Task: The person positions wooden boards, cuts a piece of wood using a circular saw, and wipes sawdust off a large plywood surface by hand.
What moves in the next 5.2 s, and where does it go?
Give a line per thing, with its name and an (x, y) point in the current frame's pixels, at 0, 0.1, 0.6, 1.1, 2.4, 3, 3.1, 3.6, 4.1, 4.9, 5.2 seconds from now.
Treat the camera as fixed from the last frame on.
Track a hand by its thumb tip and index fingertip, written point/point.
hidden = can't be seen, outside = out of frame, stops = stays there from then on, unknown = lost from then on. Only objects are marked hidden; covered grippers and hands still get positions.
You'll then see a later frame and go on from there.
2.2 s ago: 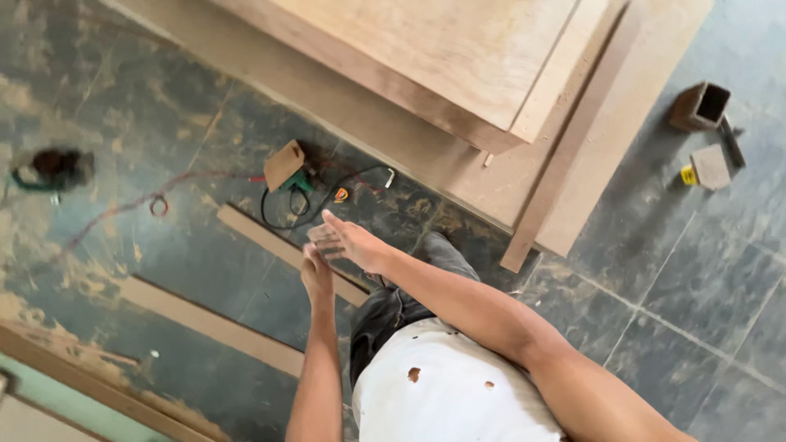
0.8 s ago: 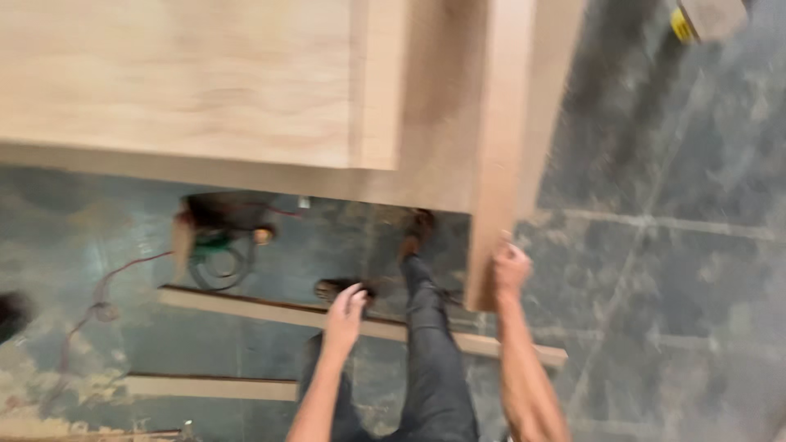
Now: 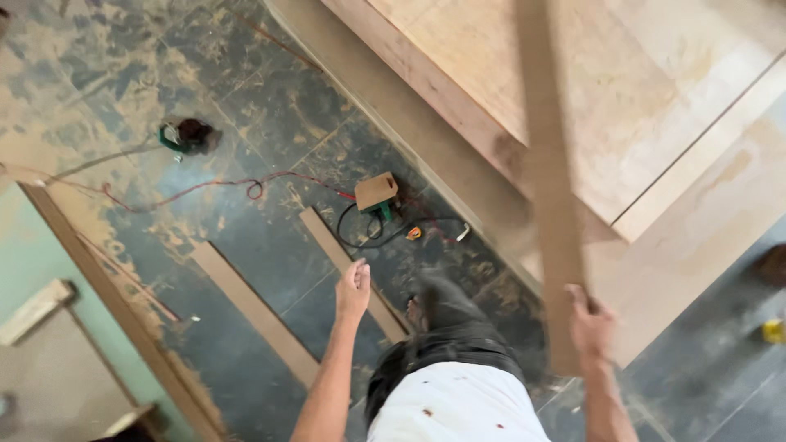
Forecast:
long brown wooden strip: (544, 135) (459, 130) (183, 106) outside outside outside stops
left hand: (365, 270)/(361, 261) (364, 260)/(356, 244) (196, 166)/(205, 131) (110, 103)/(100, 57) outside outside outside outside outside outside outside
right hand: (575, 290)/(572, 292) (512, 271)/(523, 279) (354, 201)/(380, 200) outside outside outside outside outside outside outside outside

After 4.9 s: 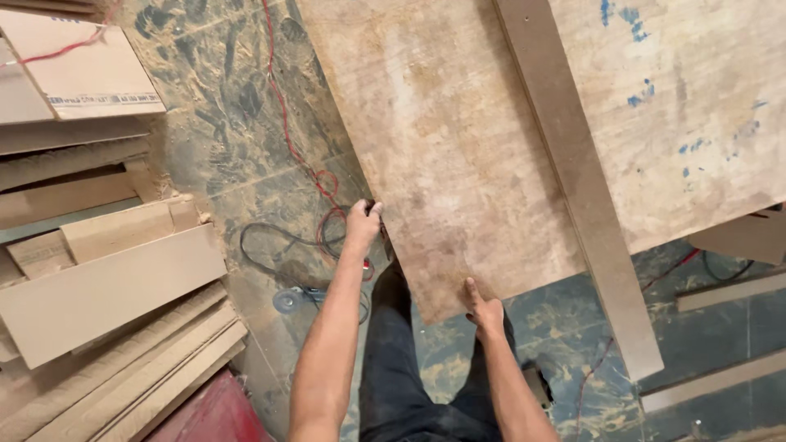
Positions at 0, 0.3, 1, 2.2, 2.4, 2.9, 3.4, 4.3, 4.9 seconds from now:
long brown wooden strip: (565, 135) (565, 135) (520, 204) (379, 254) (446, 240) (433, 254) (407, 247) (397, 247) (396, 246)
large plywood sheet with blue paint marks: (553, 110) (561, 116) (552, 141) stops
left hand: (378, 204)/(374, 206) (370, 212)/(359, 207) (494, 313)/(489, 298) (406, 296)/(393, 282) (457, 288)/(425, 271) (446, 298)/(434, 286) (423, 290)/(422, 290) stops
right hand: (464, 280)/(464, 295) (588, 278)/(588, 288) (538, 304)/(544, 310) (489, 363)/(505, 358) (507, 360)/(518, 354) (489, 348)/(500, 350) (461, 335)/(468, 336) stops

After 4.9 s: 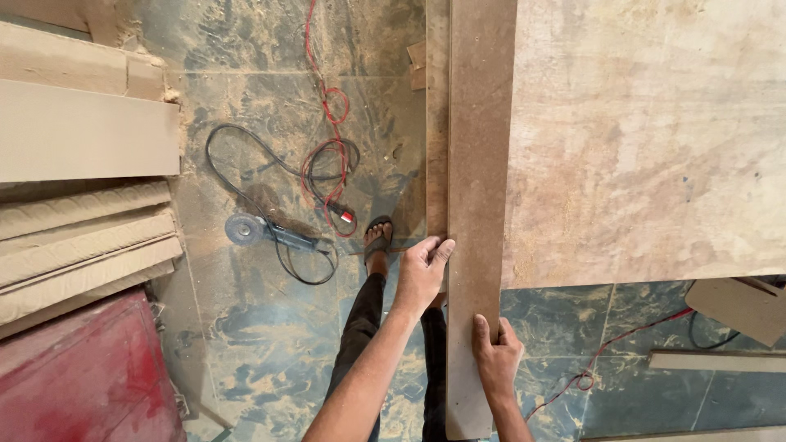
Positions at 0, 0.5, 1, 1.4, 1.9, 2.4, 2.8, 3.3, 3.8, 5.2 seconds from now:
long brown wooden strip: (479, 141) (479, 140) (476, 185) (472, 202) (471, 208) (477, 194) (471, 165) outside outside outside
left hand: (452, 243)/(450, 249) (452, 242)/(446, 253) (419, 283)/(417, 281) (435, 293)/(433, 282) (436, 291)/(436, 283) (435, 292)/(432, 281) (431, 294)/(425, 278) outside outside outside
right hand: (478, 317)/(480, 326) (478, 316)/(480, 326) (479, 313)/(480, 317) (471, 311)/(474, 311) (472, 309)/(489, 293) (471, 307)/(490, 294) (468, 309)/(499, 295) outside outside outside

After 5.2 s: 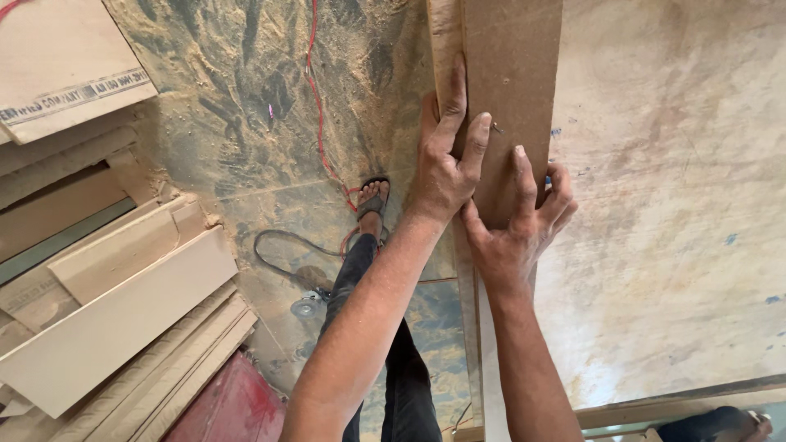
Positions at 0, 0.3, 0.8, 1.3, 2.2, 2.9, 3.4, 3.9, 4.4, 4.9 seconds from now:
long brown wooden strip: (508, 104) (508, 108) (539, 302) (519, 387) (509, 369) (518, 428) (518, 395) stops
green circular saw with wooden base plate: (728, 302) (728, 302) (728, 302) (728, 302) (728, 302) (728, 302) (728, 302) (728, 302) (753, 294) (720, 286)
left hand: (486, 119)/(459, 67) (482, 117)/(455, 67) (530, 293)/(543, 270) (484, 430)/(521, 431) (482, 411)/(521, 428) outside outside outside (742, 375)/(728, 379) (677, 383)/(665, 381)
right hand: (463, 204)/(519, 154) (466, 201)/(519, 152) (558, 330)/(594, 323) outside (479, 438)/(479, 426) outside outside outside (759, 326)/(772, 315) (728, 313)/(726, 307)

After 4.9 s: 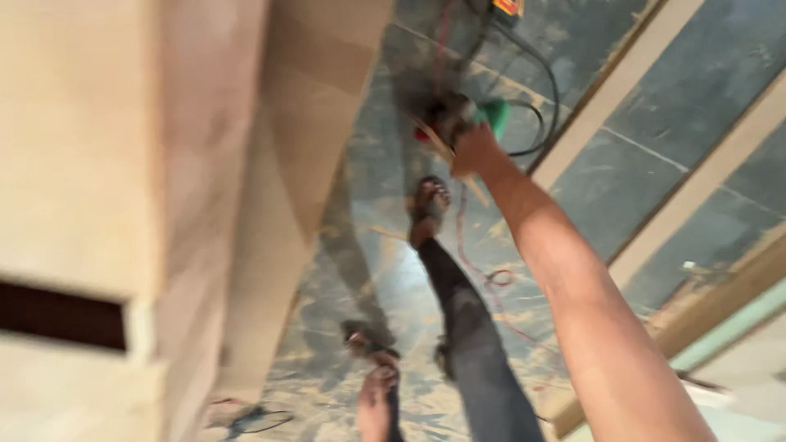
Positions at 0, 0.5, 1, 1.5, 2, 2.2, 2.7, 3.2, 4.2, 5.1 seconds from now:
green circular saw with wooden base plate: (457, 129) outside outside outside outside outside outside outside outside outside
left hand: (379, 371)/(387, 366) outside outside outside outside outside outside outside outside outside
right hand: (463, 171)/(474, 155) outside outside outside outside outside outside outside outside outside

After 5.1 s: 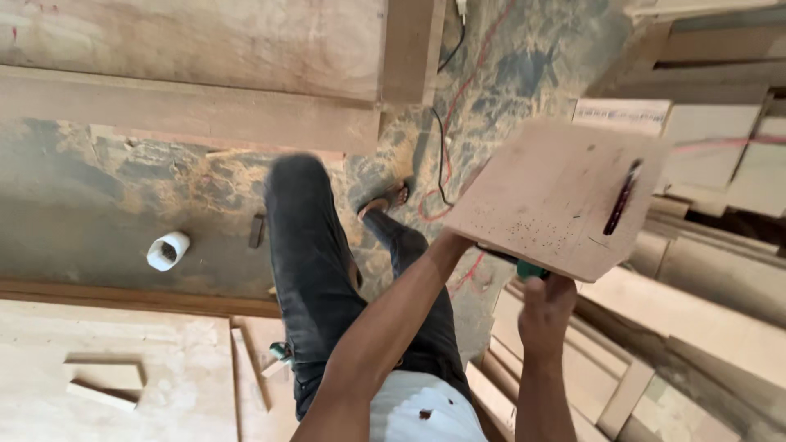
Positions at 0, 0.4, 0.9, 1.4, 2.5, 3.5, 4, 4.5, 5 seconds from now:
long brown wooden strip: (409, 43) (409, 43) (409, 43) (409, 43) (406, 15) (407, 45) (406, 12) outside outside
green circular saw with wooden base plate: (553, 206) (614, 215) (601, 131) (489, 128) (475, 119) (500, 119) (474, 119) (478, 107) (479, 93)
left hand: (500, 172)/(512, 172) (516, 193)/(520, 186) (444, 241)/(442, 227) outside (416, 39)/outside (419, 35)/outside (416, 37)/outside stops
right hand: (538, 280)/(544, 254) (615, 284)/(594, 246) (639, 198)/(637, 189) (484, 152)/(489, 153) (460, 149)/(464, 152) (488, 151)/(499, 145) (461, 151)/(468, 152) (463, 138)/(471, 142) (464, 123)/(474, 121)

